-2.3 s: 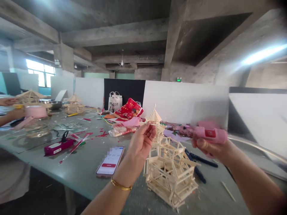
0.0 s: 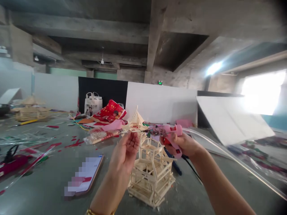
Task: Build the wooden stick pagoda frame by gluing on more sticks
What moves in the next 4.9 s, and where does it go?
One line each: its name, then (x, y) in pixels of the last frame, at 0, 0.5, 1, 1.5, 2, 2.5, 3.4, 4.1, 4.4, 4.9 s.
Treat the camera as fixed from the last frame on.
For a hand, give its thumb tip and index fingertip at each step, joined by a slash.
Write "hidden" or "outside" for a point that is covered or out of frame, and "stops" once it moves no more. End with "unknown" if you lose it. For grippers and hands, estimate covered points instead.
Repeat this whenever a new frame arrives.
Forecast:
pink hot glue gun: (170, 131) (167, 129) (184, 137) (210, 151) (215, 156) (233, 162) (217, 165) (213, 164) (213, 163) (215, 164)
short wooden stick: (137, 131) (137, 131) (141, 136) (151, 136) (158, 145) (206, 191) (203, 184) (202, 183) (204, 186) (201, 189)
left hand: (131, 133)/(131, 132) (131, 133)/(131, 132) (141, 137)/(139, 137) (151, 136)/(149, 138) (156, 143)/(154, 146) (207, 190)/(208, 192) (202, 191)/(202, 194) (199, 191)/(200, 192) (199, 193)/(203, 195) (199, 196)/(200, 196)
right hand: (173, 133)/(165, 142) (169, 136)/(164, 138) (180, 139)/(178, 147) (205, 157)/(210, 173) (213, 164)/(209, 174) (224, 168)/(237, 180) (210, 175)/(213, 180) (207, 174)/(209, 178) (207, 174)/(211, 179) (211, 174)/(210, 178)

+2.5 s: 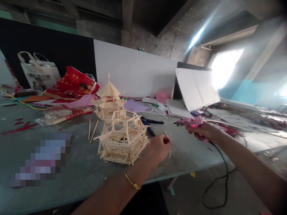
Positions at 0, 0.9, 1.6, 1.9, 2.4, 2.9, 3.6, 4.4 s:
pink hot glue gun: (193, 122) (181, 127) (179, 126) (178, 125) (180, 126) (178, 129) (181, 125) (173, 131)
short wooden stick: (170, 146) (168, 142) (168, 142) (169, 144) (166, 146) (168, 145) (165, 144) (172, 136)
left hand: (171, 145)/(172, 146) (167, 147)/(167, 149) (165, 147)/(166, 148) (165, 149)/(167, 149) (164, 151)/(165, 151) (164, 151)/(166, 151) (165, 150)/(165, 150) (172, 136)/(173, 136)
right hand: (186, 127)/(192, 134) (174, 135)/(177, 138) (172, 134)/(173, 137) (173, 134)/(175, 138) (176, 134)/(174, 137) (172, 139)/(173, 142) (174, 133)/(176, 136) (171, 135)/(174, 144)

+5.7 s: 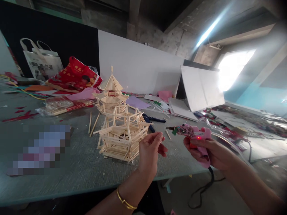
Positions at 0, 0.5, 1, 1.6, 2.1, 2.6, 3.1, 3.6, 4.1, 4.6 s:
pink hot glue gun: (196, 133) (202, 135) (191, 128) (199, 127) (200, 127) (201, 126) (204, 125) (199, 126) (198, 130) (194, 132)
short wooden stick: (162, 137) hidden hidden hidden hidden hidden hidden hidden (166, 145) (155, 146)
short wooden stick: (168, 134) (168, 134) hidden hidden (175, 127) (174, 123) (167, 126) stops
right hand: (192, 141)/(186, 144) (196, 141)/(191, 143) (185, 134)/(189, 136) (193, 131)/(192, 134) (193, 133)/(196, 137) (194, 131)/(197, 135) (194, 128)/(197, 132) (191, 131)/(191, 135) (191, 136)/(188, 139) (197, 136)/(193, 149)

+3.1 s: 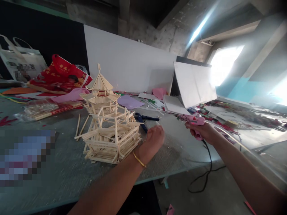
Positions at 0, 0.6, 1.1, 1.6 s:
pink hot glue gun: (195, 121) (189, 122) (188, 127) (182, 129)
short wooden stick: hidden hidden (156, 144) (144, 147)
left hand: (161, 130)/(163, 127) (151, 144)/(152, 143) (152, 150)/(156, 147) (139, 154)/(142, 153)
right hand: (185, 125)/(189, 128) (181, 128)/(182, 132) (180, 133)/(179, 136) (184, 134)/(182, 147)

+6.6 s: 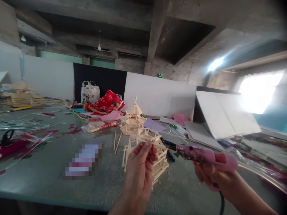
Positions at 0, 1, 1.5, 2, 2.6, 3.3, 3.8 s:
pink hot glue gun: (209, 157) (206, 156) (208, 160) (207, 160) (206, 161) (208, 163) (210, 145)
short wooden stick: (153, 143) (154, 144) (157, 146) (157, 146) (157, 147) (158, 149) (151, 134)
left hand: (152, 142)/(150, 144) (150, 143)/(149, 144) (151, 143)/(148, 144) (153, 143)/(150, 146) (153, 143)/(149, 151) (153, 144)/(150, 152) (150, 129)/(147, 137)

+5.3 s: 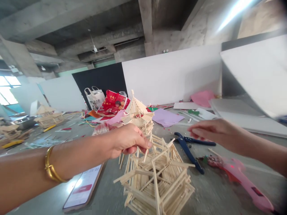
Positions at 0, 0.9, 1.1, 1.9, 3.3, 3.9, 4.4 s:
left hand: (155, 147)/(146, 149) (157, 145)/(148, 151) (157, 144)/(147, 150) (158, 144)/(149, 151) (155, 146)/(150, 150) (155, 145)/(152, 151) (156, 146)/(152, 151)
right hand: (188, 128)/(183, 132) (157, 130)/(151, 132) (157, 130)/(150, 133) (157, 132)/(151, 137) (157, 133)/(151, 137) stops

